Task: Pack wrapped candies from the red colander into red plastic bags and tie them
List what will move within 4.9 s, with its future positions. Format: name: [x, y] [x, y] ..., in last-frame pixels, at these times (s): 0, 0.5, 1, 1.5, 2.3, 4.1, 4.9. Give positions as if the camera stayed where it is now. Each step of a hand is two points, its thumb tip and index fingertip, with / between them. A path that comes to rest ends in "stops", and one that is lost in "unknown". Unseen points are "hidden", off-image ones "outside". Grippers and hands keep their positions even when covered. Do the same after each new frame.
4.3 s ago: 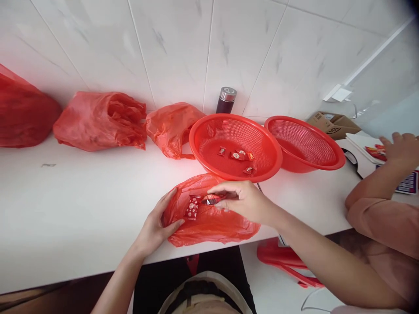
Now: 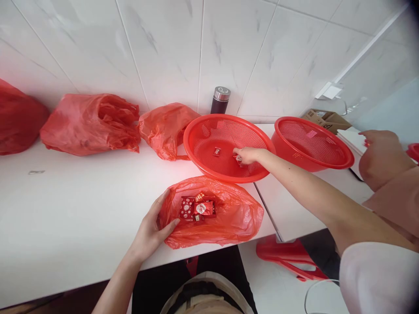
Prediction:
red candy packet with round white logo: [239, 158] [223, 162] [199, 208] [201, 204] stops
small red candy with yellow lettering: hidden hidden [235, 173] [235, 173] [232, 168] [222, 220] [222, 220]
small dark red wrapped candy: [217, 151] [217, 151] [217, 151] [217, 151] [217, 151] hidden [216, 187]
right hand: [240, 168]/[233, 157] [227, 159]/[226, 167] [205, 205]/[197, 197] [204, 194]/[206, 204] [234, 175]/[229, 170] unknown

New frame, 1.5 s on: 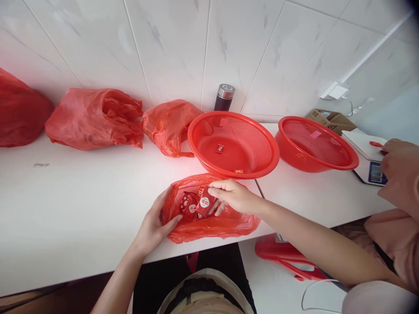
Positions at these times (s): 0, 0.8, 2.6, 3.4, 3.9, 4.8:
small red candy with yellow lettering: [239, 171] [235, 166] [224, 217] stops
small dark red wrapped candy: [220, 148] [220, 148] hidden [219, 185] [207, 192] [207, 192]
left hand: [181, 212]/[173, 185] [180, 212]/[172, 186] [180, 212]/[172, 185] [180, 213]/[172, 186] [180, 212]/[172, 186] [175, 226]/[174, 225]
right hand: [207, 191]/[209, 201] [237, 173]/[232, 168] unknown

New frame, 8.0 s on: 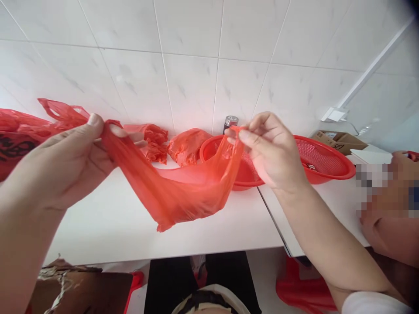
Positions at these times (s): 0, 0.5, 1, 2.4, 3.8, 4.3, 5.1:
red plastic bag: [183, 192] [174, 198] [172, 206] [169, 215] [177, 204] [177, 205] [176, 200]
left hand: [94, 111]/[122, 132] [191, 163]/[193, 164] [163, 154]/[169, 154] [139, 202]/[146, 204] [159, 199]/[165, 199] [160, 198]/[165, 200] [152, 194]/[155, 197]
right hand: [239, 133]/[251, 133] [152, 137]/[159, 137] [181, 180]/[182, 176] [207, 189]/[203, 190] [196, 194]/[189, 192] [197, 194]/[189, 193] [203, 204]/[196, 197]

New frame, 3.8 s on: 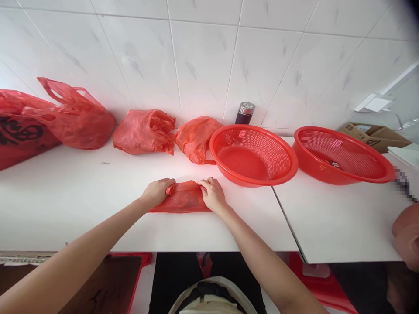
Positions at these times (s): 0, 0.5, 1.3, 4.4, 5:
red plastic bag: [183, 198] [184, 199] [183, 195] hidden [65, 175]
red plastic colander: [342, 157] [342, 157] [342, 157] [261, 183] [279, 159]
left hand: [165, 191]/[171, 192] [166, 190]/[171, 192] [158, 187]/[161, 190] unknown
right hand: [204, 188]/[196, 185] [204, 189]/[196, 187] [211, 200]/[204, 192] [306, 217]/[308, 210] [221, 182]/[217, 181]

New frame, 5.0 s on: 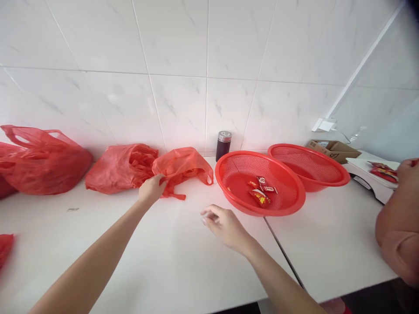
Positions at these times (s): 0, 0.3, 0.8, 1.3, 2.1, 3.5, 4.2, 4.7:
red plastic bag: [181, 170] [182, 177] [184, 179] [184, 182] [206, 206] [163, 277] [184, 262] [179, 240]
left hand: [166, 180]/[165, 179] [170, 185]/[170, 178] [172, 183]/[178, 177] [173, 187]/[178, 177] [179, 176]/[175, 166] [162, 256]/[160, 230] [147, 250]/[152, 229] [169, 228]/[176, 216]
right hand: [206, 219]/[202, 217] [177, 196]/[177, 187] [181, 196]/[180, 196] [185, 198]/[183, 198] [226, 208]/[223, 200] [203, 244]/[189, 236] [223, 249]/[209, 234] [200, 236]/[193, 218]

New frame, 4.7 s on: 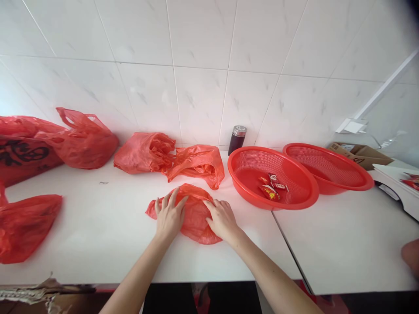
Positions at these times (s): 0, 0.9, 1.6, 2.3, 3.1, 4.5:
red plastic bag: [193, 214] [209, 233] [216, 244] [213, 222] [217, 223] [209, 223]
red and yellow wrapped candies: [269, 192] [269, 192] [267, 188] [221, 211] [224, 216] [224, 216]
red and white wrapped candies: [277, 181] [277, 181] [277, 181] [277, 181] [282, 191] [210, 219]
left hand: [182, 207]/[189, 198] [184, 238]/[189, 226] [184, 225]/[183, 211] [196, 225]/[181, 206] [192, 229]/[176, 207] [179, 226]/[171, 209]
right hand: [208, 218]/[203, 201] [244, 238]/[222, 207] [265, 197]/[263, 185] [221, 221]/[214, 206] [267, 187]/[269, 185] [256, 174]/[252, 163]

